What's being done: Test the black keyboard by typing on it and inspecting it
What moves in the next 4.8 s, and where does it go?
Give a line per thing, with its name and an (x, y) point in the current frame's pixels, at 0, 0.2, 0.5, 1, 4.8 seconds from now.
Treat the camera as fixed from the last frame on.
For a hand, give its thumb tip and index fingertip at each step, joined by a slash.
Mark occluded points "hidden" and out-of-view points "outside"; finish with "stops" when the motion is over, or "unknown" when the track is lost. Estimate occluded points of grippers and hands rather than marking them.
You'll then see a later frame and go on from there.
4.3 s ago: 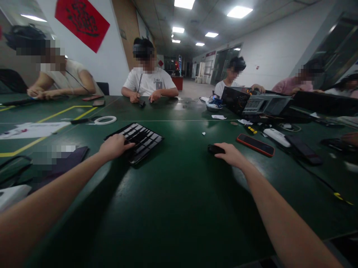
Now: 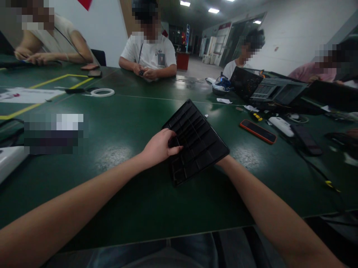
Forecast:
black keyboard: (193, 142) (182, 137) (137, 122) (117, 112) (190, 145)
small black mouse: hidden hidden (226, 128) (233, 132) hidden
left hand: (183, 148)/(178, 138) (171, 140)/(166, 131) (133, 124)/(127, 119) (118, 116)/(109, 110) (171, 145)/(174, 144)

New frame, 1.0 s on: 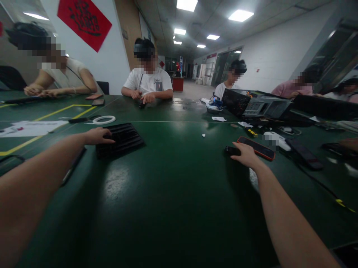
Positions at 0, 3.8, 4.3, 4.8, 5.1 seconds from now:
black keyboard: (119, 140) (192, 172) (192, 172) (186, 168) (128, 137)
small black mouse: (233, 151) hidden hidden hidden (216, 148)
left hand: (120, 144)/(111, 138) (172, 173)/(176, 172) (175, 174)/(170, 164) (172, 171)/(166, 165) (125, 141)/(113, 145)
right hand: (232, 155)/(232, 144) (188, 169)/(182, 161) unknown

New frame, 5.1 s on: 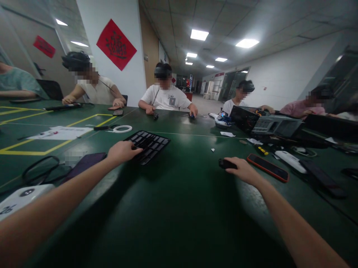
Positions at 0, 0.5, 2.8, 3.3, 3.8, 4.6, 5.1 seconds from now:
black keyboard: (147, 147) (135, 145) (190, 184) stops
small black mouse: (228, 164) (238, 169) hidden hidden hidden hidden hidden
left hand: (144, 150)/(134, 153) (135, 145)/(125, 147) (168, 173)/(169, 174) (171, 183)/(175, 185) (173, 183)/(177, 183) (171, 181)/(172, 181) (180, 187)/(177, 174)
right hand: (228, 169)/(224, 159) (238, 173)/(237, 163) unknown

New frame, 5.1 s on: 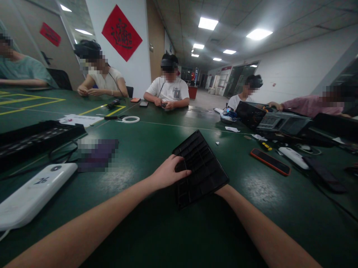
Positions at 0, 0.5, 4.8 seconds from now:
black keyboard: (199, 168) (179, 151) (202, 171)
left hand: (188, 170)/(185, 160) (173, 152)/(168, 148) (182, 163)/(183, 162)

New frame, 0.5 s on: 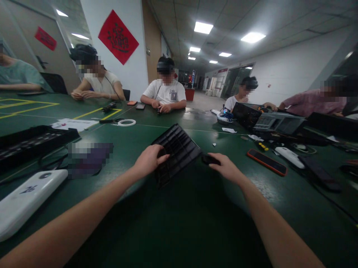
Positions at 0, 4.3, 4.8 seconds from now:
black keyboard: (175, 154) (198, 175) (198, 174)
left hand: (169, 156)/(164, 151) (177, 167)/(178, 166) (187, 177)/(187, 166)

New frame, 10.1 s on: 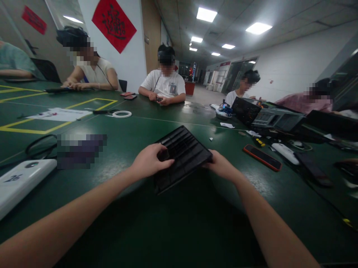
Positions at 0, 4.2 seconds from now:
black keyboard: (180, 158) (191, 173)
left hand: (172, 161)/(167, 151) (172, 169)/(175, 168)

